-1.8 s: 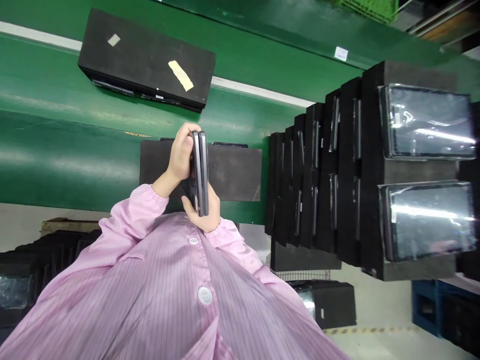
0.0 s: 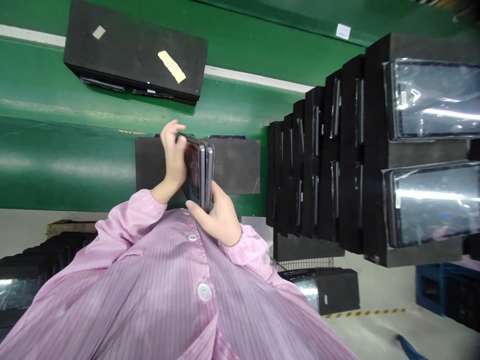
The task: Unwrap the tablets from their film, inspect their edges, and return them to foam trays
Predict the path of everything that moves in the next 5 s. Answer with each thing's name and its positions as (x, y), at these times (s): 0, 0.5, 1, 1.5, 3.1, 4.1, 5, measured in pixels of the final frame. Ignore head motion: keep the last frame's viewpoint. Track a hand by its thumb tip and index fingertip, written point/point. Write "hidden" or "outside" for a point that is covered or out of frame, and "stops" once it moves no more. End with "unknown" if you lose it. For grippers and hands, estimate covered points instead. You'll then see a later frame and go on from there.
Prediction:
grey tablet: (209, 177) (184, 144) (182, 152) (179, 160) (178, 173) (164, 170) (183, 157)
grey tablet: (197, 175) (177, 147) (175, 154) (173, 161) (171, 174) (153, 178) hidden
left hand: (180, 135)/(186, 135) (149, 84)/(161, 90) (165, 99)/(170, 107) (171, 127)/(180, 116) (178, 164)/(184, 130) (145, 162)/(157, 138) (173, 179)/(171, 167)

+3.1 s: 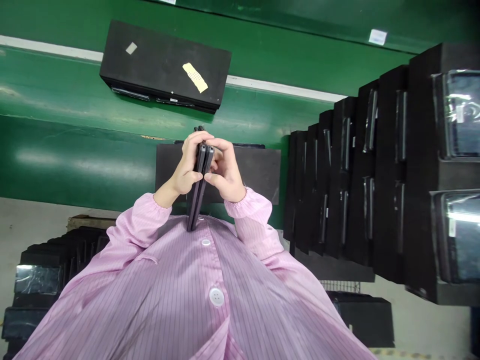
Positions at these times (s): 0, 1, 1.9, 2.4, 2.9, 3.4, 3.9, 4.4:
grey tablet: (203, 182) (184, 178) (200, 162) (197, 162) (201, 159) (203, 159) (201, 162) (229, 169)
grey tablet: (196, 182) (174, 184) hidden hidden hidden hidden hidden (187, 169)
clear plastic film: hidden hidden (198, 163) (198, 165) (155, 199) (155, 199) (203, 165) (229, 170)
left hand: (205, 174)/(210, 140) (173, 170)/(183, 147) (190, 185)/(188, 173) (191, 186)/(189, 174) (192, 189)/(191, 178) (193, 188)/(193, 176) (191, 183)/(191, 170) (186, 176)/(184, 176)
right hand: (200, 171)/(202, 143) (193, 161)/(184, 166) unknown

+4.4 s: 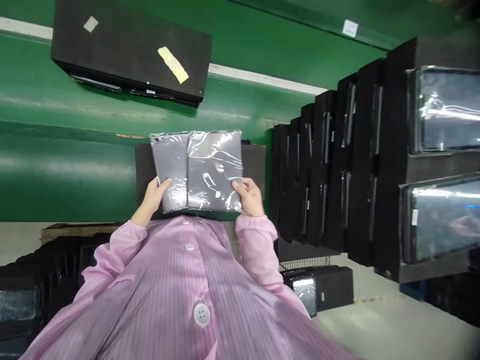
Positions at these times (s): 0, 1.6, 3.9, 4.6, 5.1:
grey tablet: (215, 170) (239, 171) (249, 175) (198, 172) (129, 162)
grey tablet: (171, 171) (205, 170) (183, 176) (132, 175) (30, 148)
black foam tray: (253, 166) (253, 166) (226, 180) (179, 177) (81, 160)
clear plastic film: (170, 171) (150, 174) hidden hidden hidden
left hand: (171, 179)/(169, 178) (179, 202)/(178, 195) (156, 175)/(140, 173) (110, 176)/(102, 177) unknown
right hand: (235, 180)/(240, 183) (176, 216)/(177, 217) (253, 184)/(261, 182) (209, 185)/(217, 179) (145, 177)/(163, 173)

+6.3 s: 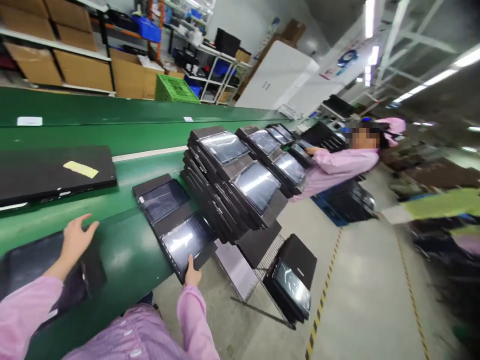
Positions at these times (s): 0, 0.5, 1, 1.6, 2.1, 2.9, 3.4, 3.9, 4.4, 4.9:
grey tablet: (187, 243) (196, 236) (194, 237) stops
grey tablet: (163, 200) (175, 196) stops
black foam tray: (173, 221) (188, 214) (184, 215) (177, 217) (181, 217) stops
black foam tray: (15, 285) outside outside outside (21, 281) stops
grey tablet: (45, 275) (41, 278) (37, 280) (49, 266) (74, 258) stops
clear plastic film: (45, 275) (40, 278) (36, 281) (46, 267) (72, 259) stops

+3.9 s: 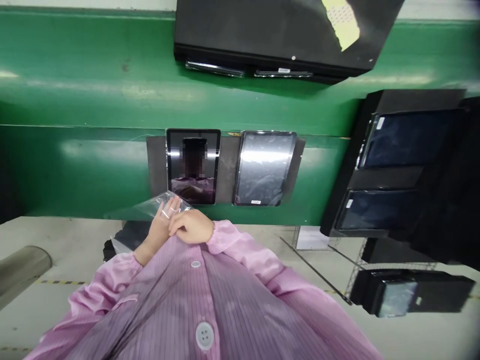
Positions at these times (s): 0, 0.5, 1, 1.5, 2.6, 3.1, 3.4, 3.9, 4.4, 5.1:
clear plastic film: (146, 213) (151, 215) (187, 162) (188, 168) stops
clear plastic film: (265, 168) (265, 168) (265, 168) (265, 168) (257, 174) (212, 206) (228, 212) (266, 189) (265, 172) (264, 181)
left hand: (176, 217)/(181, 202) (174, 217)/(181, 203) (197, 194)/(199, 180) (242, 208)/(249, 195) (234, 216)/(241, 208) (237, 217)/(239, 208) unknown
right hand: (177, 227)/(171, 236) (183, 229)/(178, 236) (223, 195)/(225, 182) (284, 209)/(282, 201) (261, 195)/(258, 199) (221, 232)/(222, 231) (222, 229)/(228, 228) (303, 196)/(298, 187) (286, 179)/(289, 163) (284, 183)/(285, 187)

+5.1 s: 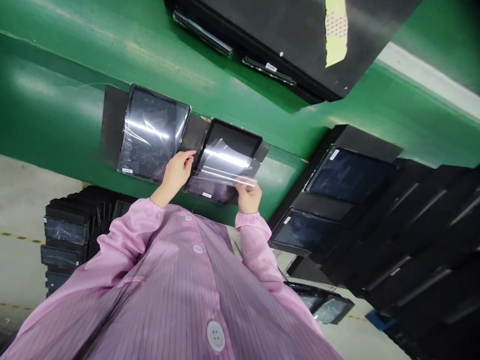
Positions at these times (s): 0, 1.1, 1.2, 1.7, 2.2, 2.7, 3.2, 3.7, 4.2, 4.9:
grey tablet: (226, 160) (222, 163) (222, 164) (210, 177) (192, 263) (178, 247) (189, 263) (188, 278) (185, 289) (190, 267)
clear plastic film: (221, 174) (223, 162) (224, 163) (216, 174) (217, 235) (195, 243) (179, 261) (181, 255) (176, 264) (176, 256)
left hand: (191, 161)/(196, 153) (162, 165)/(157, 150) (185, 177)/(182, 161) (186, 196)/(192, 185) (154, 267)/(179, 238) (156, 259)/(179, 229) (163, 274)/(183, 245) (163, 273)/(180, 246) (160, 273)/(165, 267) (160, 265)/(169, 252)
right hand: (237, 181)/(238, 185) (226, 173)/(244, 168) (227, 172)/(244, 169) (239, 175)/(246, 168) (306, 301)/(309, 287) (188, 266)/(200, 243) (132, 312)/(157, 289) (144, 253)/(188, 272) (118, 264)/(176, 272) (142, 244)/(192, 272)

